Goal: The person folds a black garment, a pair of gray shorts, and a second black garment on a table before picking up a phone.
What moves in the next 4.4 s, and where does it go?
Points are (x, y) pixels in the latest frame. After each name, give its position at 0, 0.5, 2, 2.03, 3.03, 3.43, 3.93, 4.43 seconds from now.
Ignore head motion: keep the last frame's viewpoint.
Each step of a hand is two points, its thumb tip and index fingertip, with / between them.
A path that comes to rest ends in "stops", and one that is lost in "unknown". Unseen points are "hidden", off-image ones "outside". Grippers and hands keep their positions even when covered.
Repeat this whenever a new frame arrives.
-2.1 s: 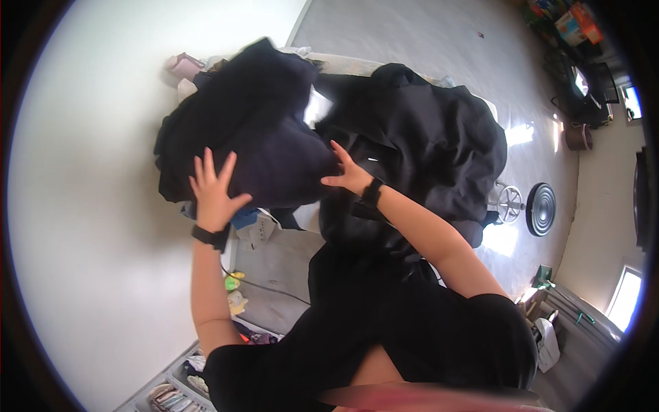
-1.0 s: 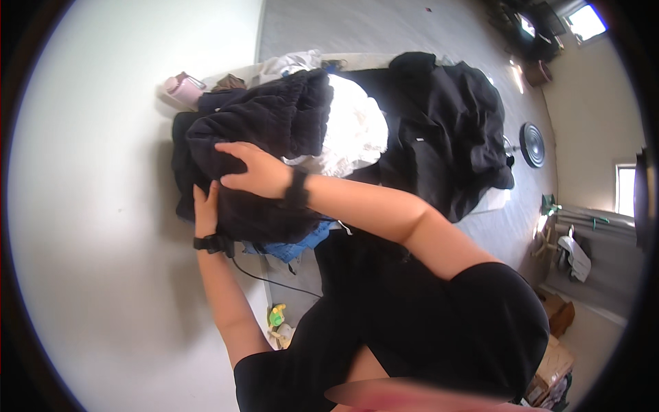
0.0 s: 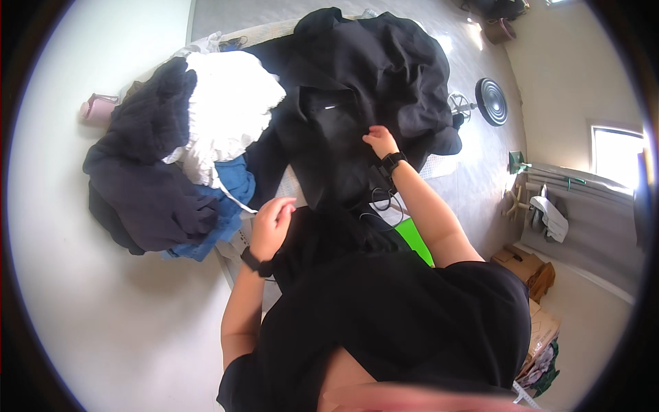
large black jacket: (366, 108) (359, 118) (372, 133) (374, 132) (378, 126) (369, 128) (348, 128) (364, 134)
left hand: (291, 204)/(294, 197) (305, 200)/(298, 195) (298, 216)/(295, 215) (294, 219)/(290, 217) (242, 245)/(239, 246) (250, 250)/(248, 251) (237, 260)/(241, 261) (251, 258)/(253, 258)
right hand: (364, 133)/(372, 125) (292, 223)/(271, 208) (443, 166)/(435, 158) (444, 168)/(438, 161) (457, 134)/(454, 134) (465, 144)/(461, 144) (430, 142)/(420, 149) (444, 159)/(438, 162)

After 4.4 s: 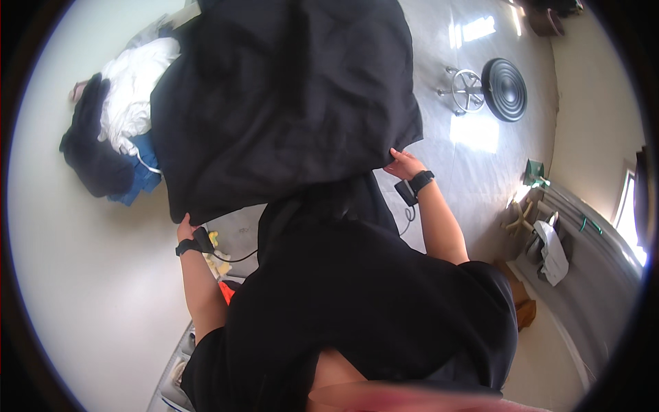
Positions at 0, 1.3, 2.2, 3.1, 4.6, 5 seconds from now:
large black jacket: (288, 103) (283, 107) (276, 75) (264, 81) (252, 72) (277, 101)
left hand: (185, 208)/(190, 208) (203, 217)/(209, 216) (223, 136)/(220, 118) (234, 132)/(232, 115) (170, 72)/(161, 70) (218, 148)/(216, 144)
right hand: (397, 144)/(391, 146) (421, 135)/(417, 137) (354, 98)/(346, 82) (315, 17)/(305, 2) outside (410, 57)/(405, 49)

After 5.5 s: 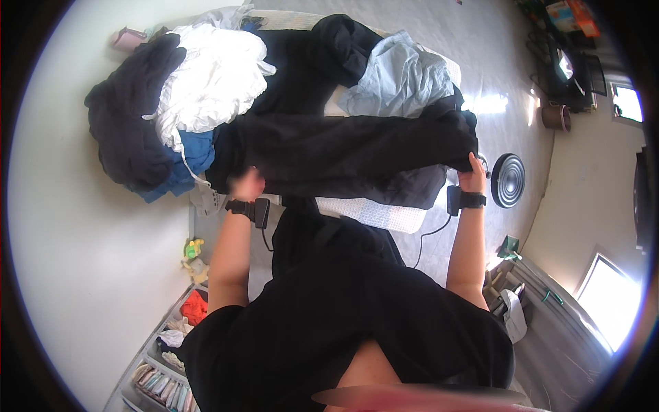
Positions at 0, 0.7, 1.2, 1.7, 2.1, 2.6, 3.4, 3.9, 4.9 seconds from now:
large black jacket: (345, 154) (345, 156) (344, 156) (345, 156) (335, 164) (340, 166) (336, 168) (333, 162) (323, 166)
left hand: (256, 162)/(258, 170) (245, 164)/(245, 164) (243, 154)/(232, 153) (250, 144)/(247, 142) (178, 171)/(175, 163) (195, 159)/(189, 153) (181, 147)/(173, 142) (178, 151)/(166, 146) (190, 163)/(175, 152)
right hand: (474, 151)/(472, 147) (444, 180)/(442, 185) (451, 175)/(448, 176) (432, 174)/(424, 183) (416, 195)/(418, 189) (443, 166)/(449, 145) (466, 142)/(473, 139) (430, 188)/(425, 193) (321, 188)/(316, 173)

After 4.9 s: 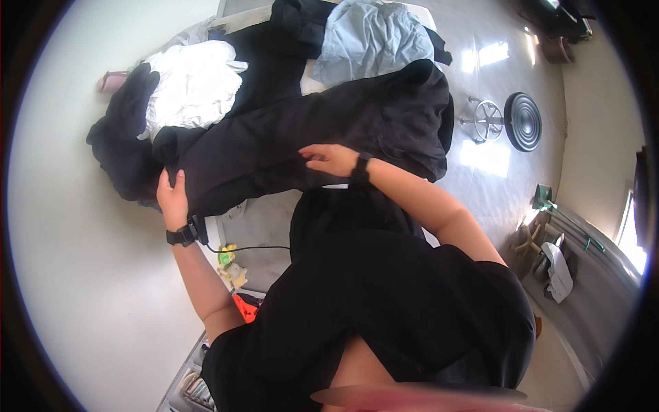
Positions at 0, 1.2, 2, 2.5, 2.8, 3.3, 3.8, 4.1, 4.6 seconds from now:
large black jacket: (309, 139) (350, 132) (357, 130) (356, 131) (360, 129) (373, 132) (313, 136) (310, 147) (309, 139)
left hand: (184, 166)/(171, 161) (300, 157)/(299, 142) (324, 143)/(308, 123) (312, 139)/(303, 120) (344, 133)/(336, 111) (354, 156)/(352, 138) (293, 197)/(285, 185) (295, 193)/(287, 181) (328, 136)/(315, 114)
right hand: (312, 161)/(306, 149) (425, 124)/(424, 121) (440, 144)/(436, 149) (438, 145)/(438, 147) (437, 145)/(437, 146) (444, 155)/(450, 139) (310, 216)/(291, 201) (364, 107)/(357, 97) (326, 96)/(329, 86)

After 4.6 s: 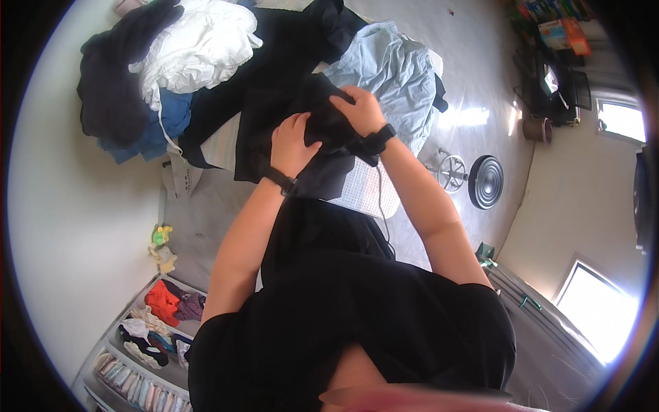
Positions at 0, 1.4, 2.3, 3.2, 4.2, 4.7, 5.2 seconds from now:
large black jacket: (299, 134) (301, 137) (294, 142) (329, 140) (335, 136) stops
left hand: (319, 137)/(315, 112) (259, 117)/(257, 106) (257, 171)/(235, 151) (308, 100)/(305, 87) (311, 91)/(313, 95) (315, 97)/(321, 101) (306, 107)/(309, 94)
right hand: (335, 98)/(339, 91) (349, 131)/(348, 121) (361, 121)/(359, 103) (372, 156)/(369, 158) (383, 113)/(381, 116) (382, 113)/(371, 115) (381, 130)/(385, 107)

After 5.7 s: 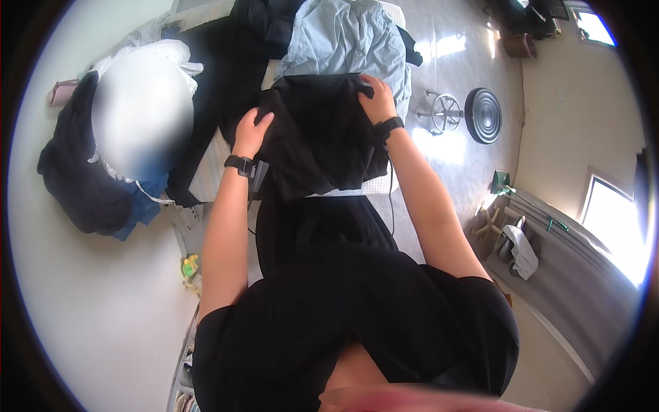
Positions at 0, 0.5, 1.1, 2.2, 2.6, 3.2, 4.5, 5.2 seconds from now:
large black jacket: (317, 134) (317, 134) (324, 133) (327, 136) (335, 134) (327, 136) (321, 130) (322, 128)
left hand: (274, 111)/(266, 106) (283, 124)/(281, 113) (326, 123)/(313, 113) (338, 97)/(324, 87) (355, 92)/(351, 89) (328, 90)/(341, 70) (265, 114)/(271, 110) (326, 170)/(327, 162)
right hand: (365, 91)/(364, 78) (344, 123)/(348, 122) (369, 124)/(377, 112) (358, 124)/(358, 118) (346, 157)/(354, 125) (357, 149)/(361, 138) (371, 101)/(362, 98) (350, 151)/(345, 147)

